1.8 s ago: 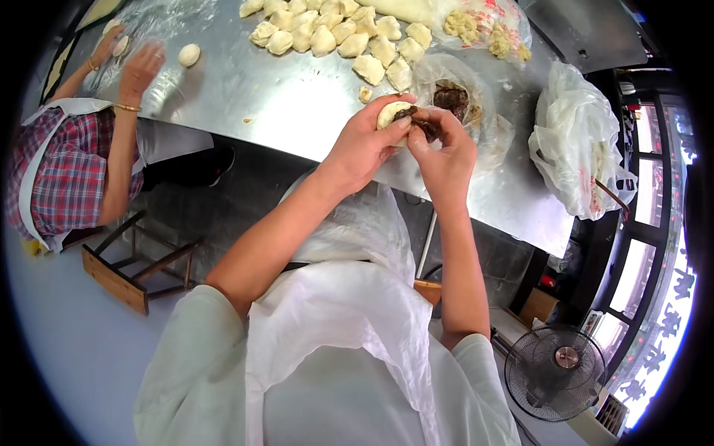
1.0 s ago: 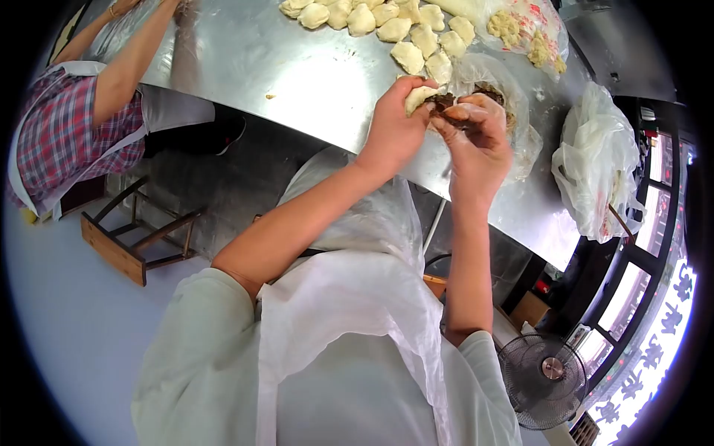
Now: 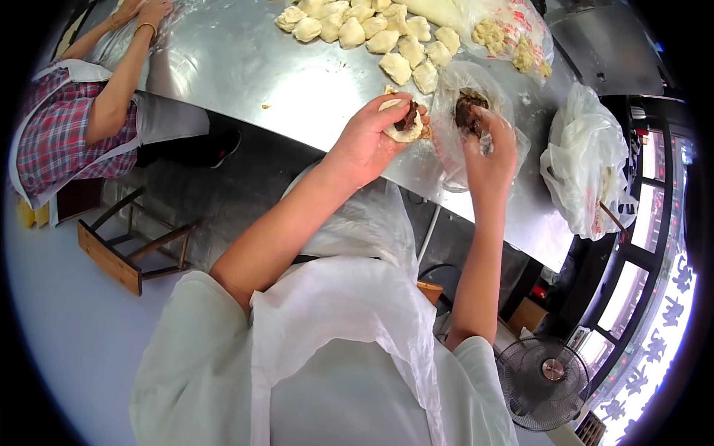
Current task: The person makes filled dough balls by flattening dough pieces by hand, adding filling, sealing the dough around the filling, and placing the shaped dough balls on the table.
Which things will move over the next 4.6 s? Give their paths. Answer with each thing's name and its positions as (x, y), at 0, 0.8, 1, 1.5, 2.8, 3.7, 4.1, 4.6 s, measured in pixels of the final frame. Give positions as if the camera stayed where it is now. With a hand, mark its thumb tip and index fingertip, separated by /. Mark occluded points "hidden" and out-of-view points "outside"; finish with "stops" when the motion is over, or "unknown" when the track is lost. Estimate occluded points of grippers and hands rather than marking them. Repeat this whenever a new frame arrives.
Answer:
pale dough piece: (402, 120) (403, 125) (397, 125) (410, 144) (405, 126) (402, 130) (405, 128) (401, 134)
lump of dark brown filling: (406, 117) (402, 123) (401, 125) (415, 138) hidden hidden hidden hidden
left hand: (399, 104)/(411, 97) (407, 117)/(417, 105) (396, 112)/(409, 103) (423, 141)/(428, 144) (381, 98)/(409, 113) (382, 112)/(410, 127) (369, 105)/(405, 121) (366, 101)/(406, 119)
right hand: (467, 133)/(476, 112) (422, 144)/(420, 124) (440, 148)/(451, 124) (395, 160)/(411, 123) (400, 107)/(392, 99) (413, 122)/(408, 83) (404, 99)/(386, 90) (395, 109)/(384, 97)

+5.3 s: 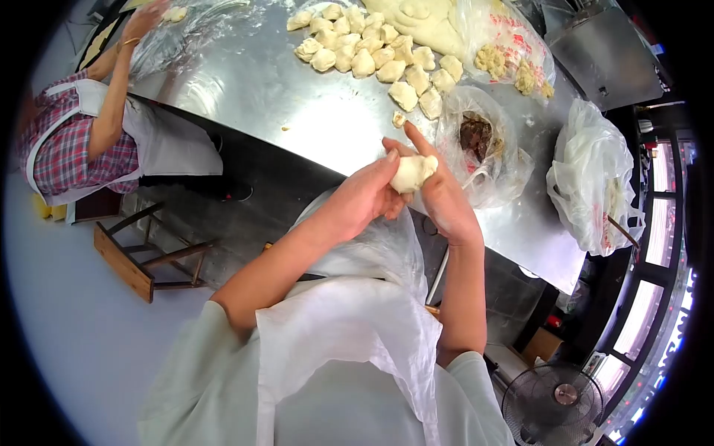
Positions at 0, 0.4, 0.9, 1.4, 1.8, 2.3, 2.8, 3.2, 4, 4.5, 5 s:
pale dough piece: (411, 173) (407, 171) (394, 180) (380, 163) (392, 153) (373, 145) (303, 73) (260, 36) stops
pale dough piece: (309, 49) (309, 49) (309, 49) (309, 49) (309, 49) (309, 49) (309, 49) (309, 49) (303, 56) (299, 60) (318, 93)
left hand: (387, 148)/(415, 177) (390, 139)/(420, 145) (393, 147)/(410, 169) (367, 130)/(396, 137) (374, 123)/(395, 116) (346, 117)/(379, 125) (302, 88)/(297, 61) (240, 87)/(240, 72) (243, 87)/(249, 79) (254, 82)/(250, 65) (298, 84)/(316, 77)
right hand: (409, 165)/(402, 131) (410, 147)/(396, 134) (392, 156)/(407, 156) (415, 112)/(424, 119) (392, 129)/(396, 115) (363, 119)/(362, 96) (348, 107)/(351, 91) (291, 112)/(306, 73) (269, 29)/(272, 11) (296, 58)/(298, 52) (323, 79)/(322, 68)

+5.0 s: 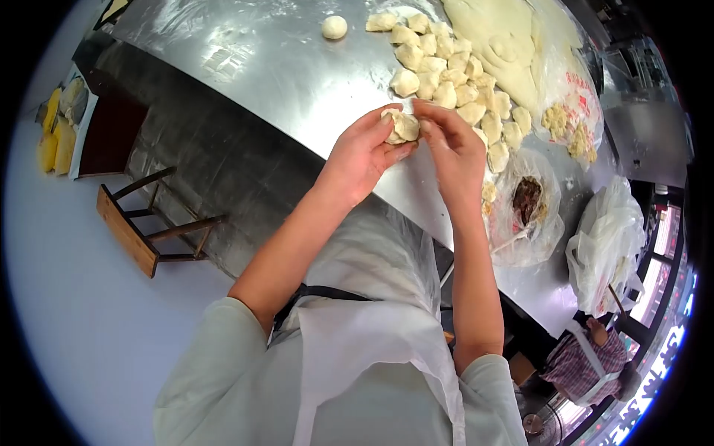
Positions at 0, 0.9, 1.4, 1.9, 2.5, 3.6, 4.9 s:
pale dough piece: (400, 126) (427, 170) (424, 179) (413, 168) (406, 164) (425, 206) (453, 203)
left hand: (386, 115)/(403, 108) (431, 176)/(434, 157) (420, 185)/(434, 168) (330, 168)/(345, 152) (360, 156)/(371, 143) (441, 200)/(449, 194) (464, 196)/(471, 190)
right hand: (421, 124)/(421, 108) (472, 203)/(478, 200) (418, 198)/(431, 160) (399, 179)/(417, 150) (391, 114)/(410, 115) (486, 220)/(495, 212) (488, 226)/(495, 218)

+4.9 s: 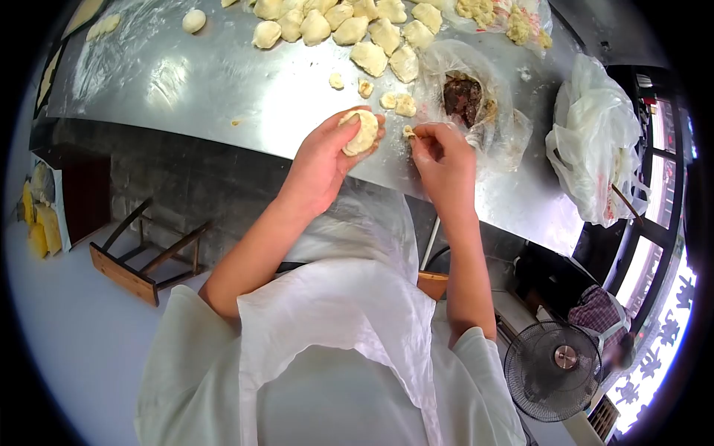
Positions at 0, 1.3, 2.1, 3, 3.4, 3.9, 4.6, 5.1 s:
pale dough piece: (358, 132) (443, 76) (403, 103) (398, 140) (388, 148) (390, 159) (293, 116) (319, 118)
lump of dark brown filling: hidden (478, 93) (404, 102) (393, 131) (388, 145) (393, 157) (292, 112) hidden
small dough scrap: (337, 80) (337, 80) (337, 80) (337, 80) (337, 80) (337, 80) (330, 77) (333, 114)
left hand: (353, 118)/(371, 109) (450, 79)/(453, 68) (409, 100)/(420, 88) (408, 138)/(413, 145) (369, 125)/(391, 130) (371, 146)/(388, 151) (274, 107)/(294, 99) (315, 108)/(332, 100)
right hand: (413, 144)/(418, 131) (483, 99)/(489, 83) (422, 124)/(416, 102) (383, 157)/(392, 111) (378, 160)/(400, 95) (366, 158)/(376, 120) (332, 85)/(338, 78) (329, 128)/(333, 107)

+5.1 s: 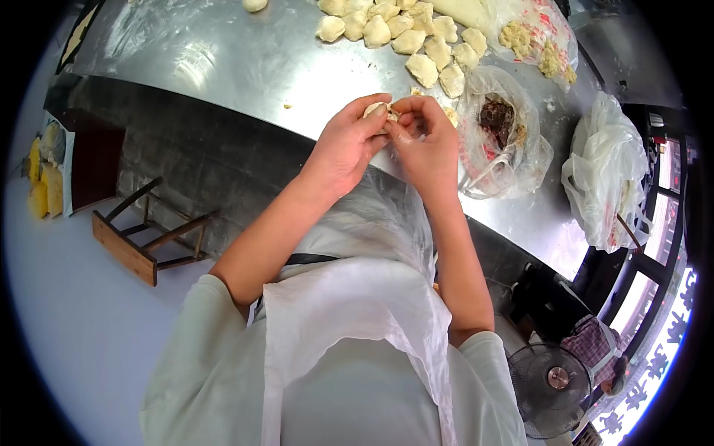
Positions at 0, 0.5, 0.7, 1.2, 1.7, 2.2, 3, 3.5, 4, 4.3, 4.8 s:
pale dough piece: (379, 116) (407, 137) (412, 138) (425, 140) (440, 144) (423, 142) (426, 156) (413, 155) (383, 135) (378, 123) (369, 105)
left hand: (379, 106)/(391, 102) (413, 136)/(425, 130) (416, 141)/(435, 137) (424, 129)/(446, 132) (424, 125)/(445, 136) (398, 126)/(425, 142) (402, 131)/(434, 148) (401, 136)/(431, 137) (395, 132)/(397, 114) (400, 132)/(396, 96) (300, 97)/(308, 83)
right hand: (388, 126)/(394, 108) (403, 157)/(419, 120) (414, 165)/(427, 139) (456, 144)/(452, 130) (427, 137)/(422, 109) (405, 136)/(405, 98) (432, 133)/(412, 121) (421, 145)/(422, 118) (405, 149)/(431, 99) (419, 139)/(427, 115) (355, 121)/(369, 86)

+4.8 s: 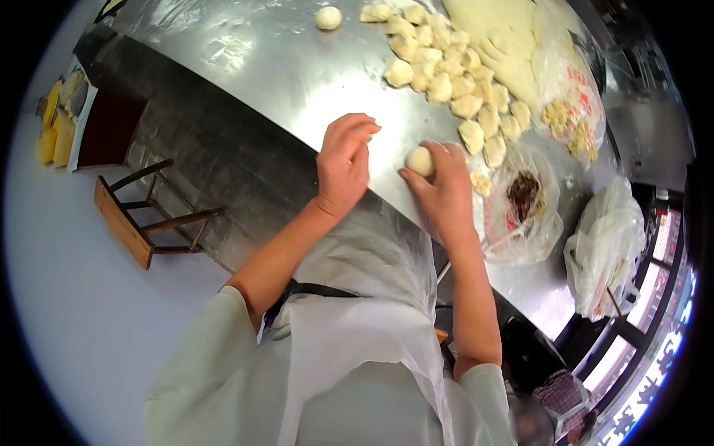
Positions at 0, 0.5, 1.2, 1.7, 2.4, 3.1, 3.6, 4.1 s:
pale dough piece: (421, 162) (349, 29) stops
pale dough piece: (398, 74) (400, 78) (403, 84) (424, 165) (426, 178) (427, 191) (490, 193) (506, 172)
left hand: (362, 140)/(375, 130) (358, 139)/(373, 129) (366, 129)/(367, 103) (439, 174)/(442, 163) (381, 164)/(388, 152) (419, 170)/(423, 164) (511, 190)/(512, 183) (521, 180)/(520, 173)
right hand: (406, 176)/(426, 145) (338, 36)/(355, 14) (404, 92)/(404, 69) (434, 192)/(439, 163) (419, 141)/(432, 126) (433, 194)/(446, 185) (520, 206)/(530, 188) (514, 206)/(519, 198)

